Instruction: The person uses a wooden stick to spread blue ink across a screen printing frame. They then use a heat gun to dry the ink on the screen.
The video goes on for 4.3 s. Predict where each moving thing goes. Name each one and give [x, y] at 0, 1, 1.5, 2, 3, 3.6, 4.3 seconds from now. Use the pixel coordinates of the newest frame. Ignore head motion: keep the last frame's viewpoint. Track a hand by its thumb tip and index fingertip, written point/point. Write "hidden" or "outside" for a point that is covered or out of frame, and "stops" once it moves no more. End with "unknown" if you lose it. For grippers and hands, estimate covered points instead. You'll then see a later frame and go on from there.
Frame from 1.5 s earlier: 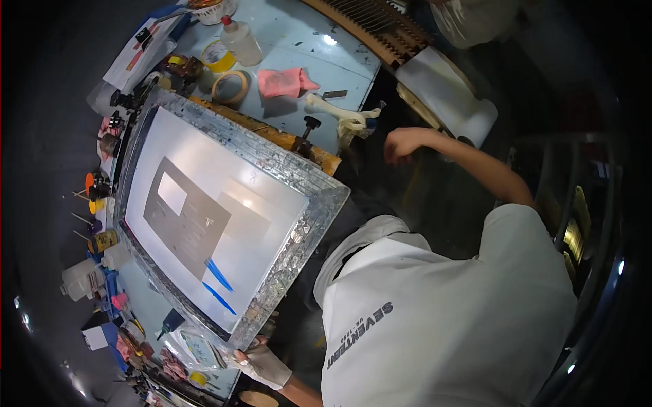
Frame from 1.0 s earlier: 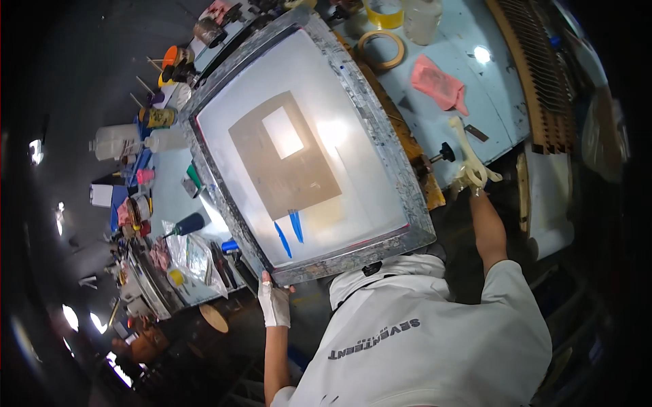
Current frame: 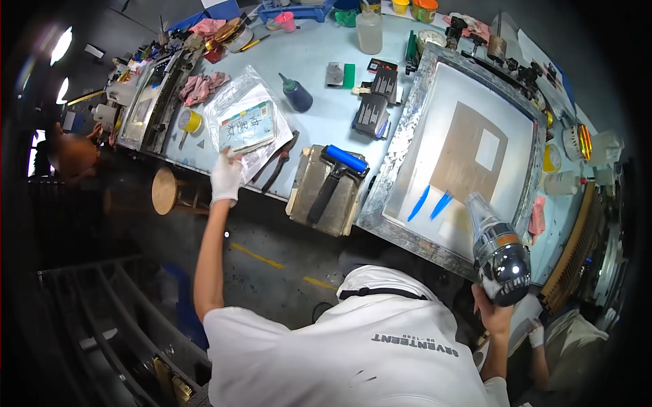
chrome heat gun (hair dryer style): [499, 256] [467, 266] [465, 263] [456, 268] [465, 245] [463, 244] [464, 266]
left hand: [241, 156]/[230, 146] [225, 136]/[219, 117] [230, 136]/[223, 118] [226, 137]/[220, 119] [365, 98]/[368, 77] [384, 97]/[387, 81] [229, 130]/[227, 121]
right hand: [476, 292]/[482, 283] [449, 310]/[461, 279] [451, 304]/[458, 280] [447, 302]/[459, 276] [449, 279]/[466, 259] [436, 288]/[443, 266] [443, 307]/[450, 285]

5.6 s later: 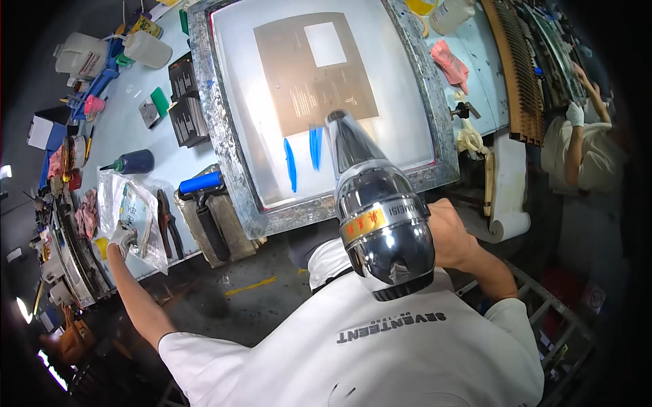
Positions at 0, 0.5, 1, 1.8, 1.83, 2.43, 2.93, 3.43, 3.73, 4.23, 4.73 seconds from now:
chrome heat gun (hair dryer style): [376, 216] [380, 215] [386, 205] [375, 211] [376, 213] [387, 209] [387, 206] [395, 202] stops
right hand: [404, 261]/[392, 219] [405, 258]/[395, 220] [401, 259]/[394, 218] [400, 265]/[389, 237] [400, 264]/[388, 236] [404, 252]/[396, 215] [401, 249]/[398, 199] [406, 255]/[402, 206] [405, 264]/[397, 225] [411, 263]/[399, 236] [410, 256]/[402, 211]

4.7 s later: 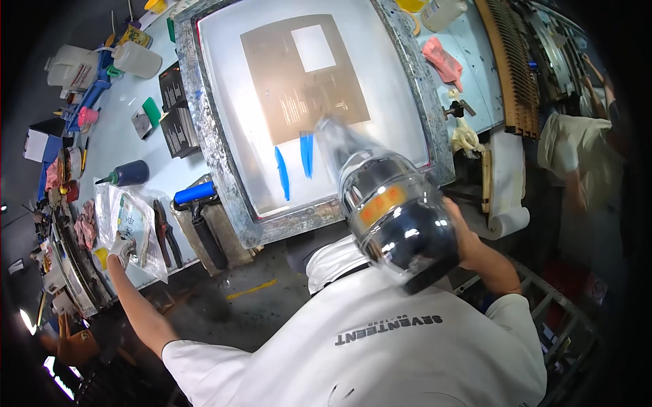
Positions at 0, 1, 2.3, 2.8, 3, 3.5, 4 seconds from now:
chrome heat gun (hair dryer style): [390, 209] [386, 208] [386, 205] [386, 209] [390, 203] [438, 166] [415, 173]
left hand: [132, 241]/[122, 230] [130, 237]/[121, 226] [133, 240]/[123, 229] [132, 239]/[125, 230] [131, 239]/[125, 228] [140, 235]/[134, 229] [176, 244]/[166, 243]
right hand: [406, 260]/[397, 216] [401, 260]/[390, 220] [408, 259]/[398, 222] [403, 251]/[395, 209] [405, 244]/[396, 209] [431, 220]/[429, 214] [425, 239]/[419, 208]

